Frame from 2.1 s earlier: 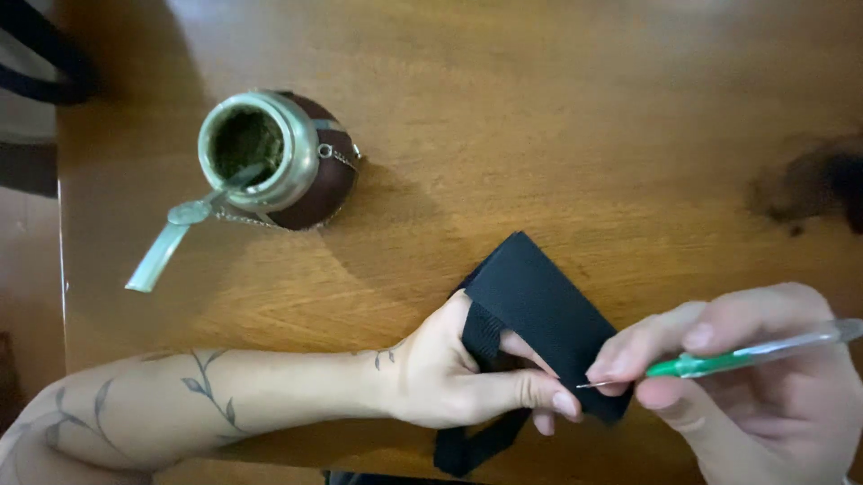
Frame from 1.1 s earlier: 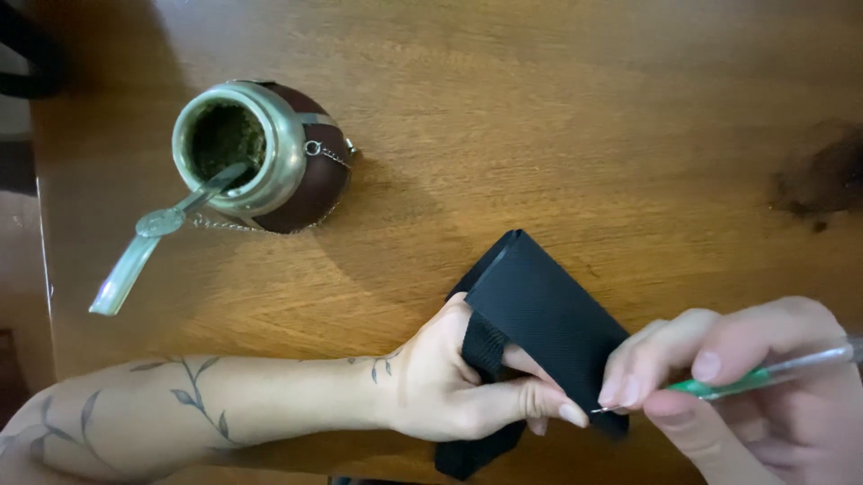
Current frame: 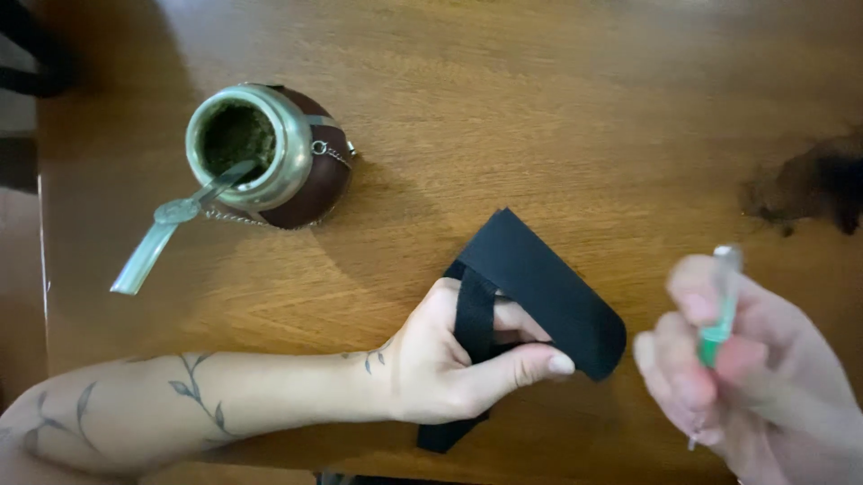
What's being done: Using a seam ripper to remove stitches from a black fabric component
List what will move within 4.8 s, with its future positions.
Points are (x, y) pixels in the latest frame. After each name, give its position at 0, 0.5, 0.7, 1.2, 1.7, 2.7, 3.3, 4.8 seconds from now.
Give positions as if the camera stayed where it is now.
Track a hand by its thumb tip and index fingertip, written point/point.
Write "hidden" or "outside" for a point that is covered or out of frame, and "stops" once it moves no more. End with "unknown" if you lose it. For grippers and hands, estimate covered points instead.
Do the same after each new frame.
green seam ripper: (711, 345) (707, 354) (706, 352) (696, 358) (689, 351) (640, 319) (695, 333) (681, 348)
black fabric piece with strap: (539, 296) (532, 294) (531, 293) (529, 292) (527, 290) (519, 293) (527, 295) (525, 306)
left hand: (563, 362)/(550, 365) (558, 373)/(548, 368) (556, 370)/(557, 368) (557, 370)/(563, 365) (554, 366)/(562, 365) (553, 365)/(559, 369) (553, 372)/(559, 373) (547, 380)/(559, 384)
right hand: (715, 350)/(690, 322) (672, 374)/(705, 335) (669, 367)/(708, 337) (658, 373)/(700, 343) (649, 367)/(689, 339) (632, 337)/(635, 315) (676, 352)/(693, 322) (657, 373)/(676, 342)

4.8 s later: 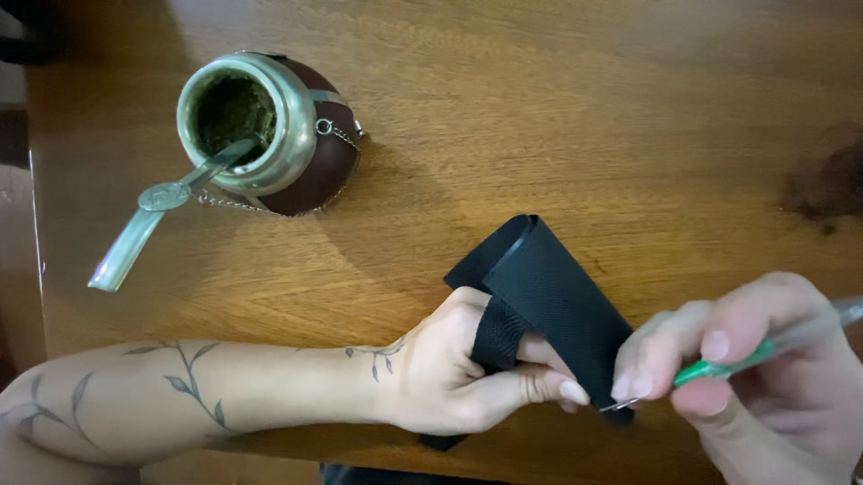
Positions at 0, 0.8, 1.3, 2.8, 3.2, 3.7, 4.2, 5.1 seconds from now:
green seam ripper: (728, 364) (725, 388) (716, 364) (730, 399) (727, 387) (678, 370) (738, 390) (721, 384)
left hand: (573, 390)/(583, 393) (575, 387)/(584, 391) (573, 382)/(577, 392) (579, 398)/(567, 408) (578, 401)/(565, 409) (587, 406)/(560, 416) (580, 400)/(566, 414) (574, 401)/(572, 412)
right hand: (699, 390)/(721, 357) (698, 404)/(734, 386) (674, 385)/(708, 357) (701, 411)/(751, 396) (681, 406)/(727, 378) (649, 395)/(686, 371) (691, 408)/(747, 378) (682, 401)/(730, 374)

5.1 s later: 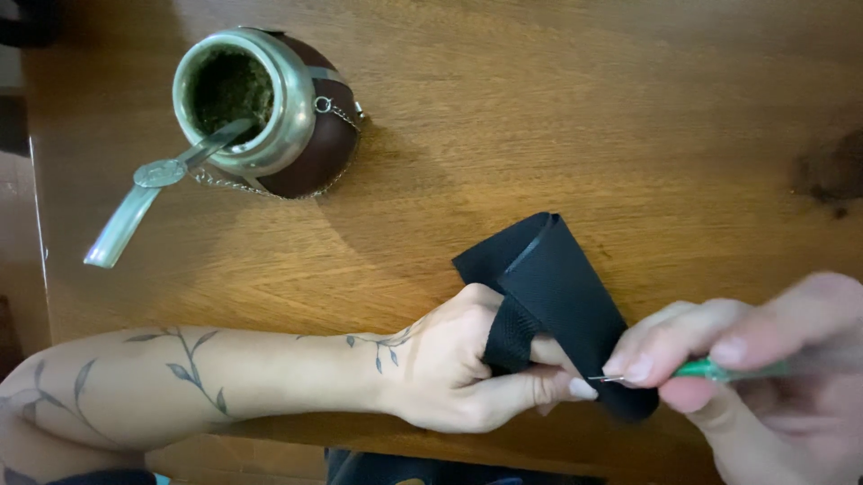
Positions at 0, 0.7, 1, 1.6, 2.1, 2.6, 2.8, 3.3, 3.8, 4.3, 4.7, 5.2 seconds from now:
green seam ripper: (728, 369) (708, 328) (721, 347) (728, 341) (722, 352) (698, 356) (782, 333) (743, 384) (755, 316) (760, 394) (726, 386) outside
black fabric piece with strap: (561, 304) (561, 309) (562, 310) (563, 308) (564, 307) (561, 305) (569, 299) (583, 313) (650, 339) (629, 396) (633, 419) (672, 315)
left hand: (577, 386)/(576, 399) (578, 393)/(590, 398) (580, 392)/(581, 401) (581, 390)/(585, 398) (582, 391)/(574, 400) (581, 387)/(579, 395) (586, 381)/(582, 392) (578, 417)/(599, 404) (566, 332)/(616, 217) (587, 383)/(639, 313) (596, 431)/(597, 418) (587, 364)/(589, 371)
right hand: (688, 387)/(738, 359) (686, 352)/(706, 325) (685, 369)/(722, 339) (694, 362)/(729, 333) (684, 372)/(730, 347) (680, 384)/(705, 345) (783, 361)/(776, 316) (703, 309)/(631, 308) (687, 288)/(692, 318) (639, 404)/(656, 364) (637, 391)/(661, 351) outside/(852, 381)

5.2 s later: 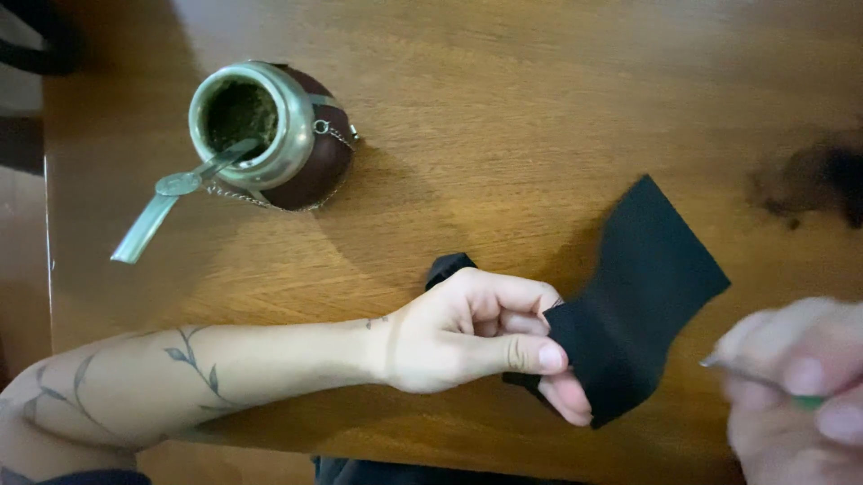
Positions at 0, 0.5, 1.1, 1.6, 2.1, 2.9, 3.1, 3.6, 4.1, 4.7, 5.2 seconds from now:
green seam ripper: (812, 400) (706, 373) (701, 374) (707, 384) (700, 394) (684, 365) (693, 374) (693, 382) (692, 375) (678, 371) (643, 335)
black fabric piece with strap: (628, 317) (603, 279) (610, 289) (622, 295) (619, 298) (609, 295) (613, 296) (613, 296) (607, 296) (600, 299) (579, 300)
left hand: (554, 363)/(558, 372) (544, 379)/(568, 377) (546, 388)/(564, 388) (547, 380)/(569, 385) (545, 382)/(567, 383) (546, 375)/(562, 379) (545, 376)/(561, 379) (546, 376)/(563, 378) (545, 377)/(564, 379) (544, 374)/(558, 381) (544, 368)/(555, 372)
right hand: (828, 402)/(795, 378) (674, 395)/(715, 358) (652, 391)/(710, 348) (662, 407)/(726, 357) (656, 420)/(714, 368) (648, 391)/(704, 341) (655, 392)/(707, 345) (647, 395)/(711, 357) (633, 382)/(644, 377) (621, 386)/(674, 356) (613, 362)/(650, 318)

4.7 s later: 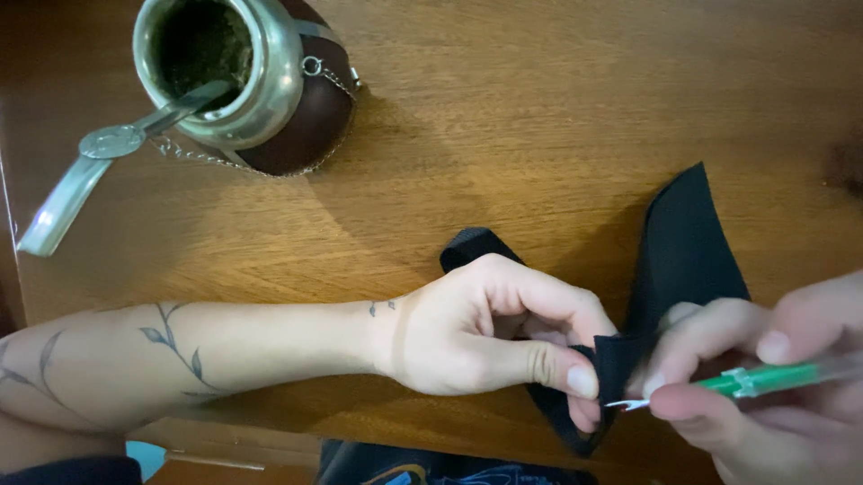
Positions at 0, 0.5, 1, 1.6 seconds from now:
green seam ripper: (744, 383) (708, 341) (705, 338) (681, 327)
black fabric piece with strap: (661, 296) (630, 294) (621, 307) (606, 331)
left hand: (586, 383)/(599, 390) (587, 376)/(597, 379) (593, 361)/(598, 359) (598, 386)/(574, 380)
right hand: (668, 393)/(739, 365) (670, 372)/(714, 318) (662, 355)/(707, 324) (665, 349)/(673, 317)

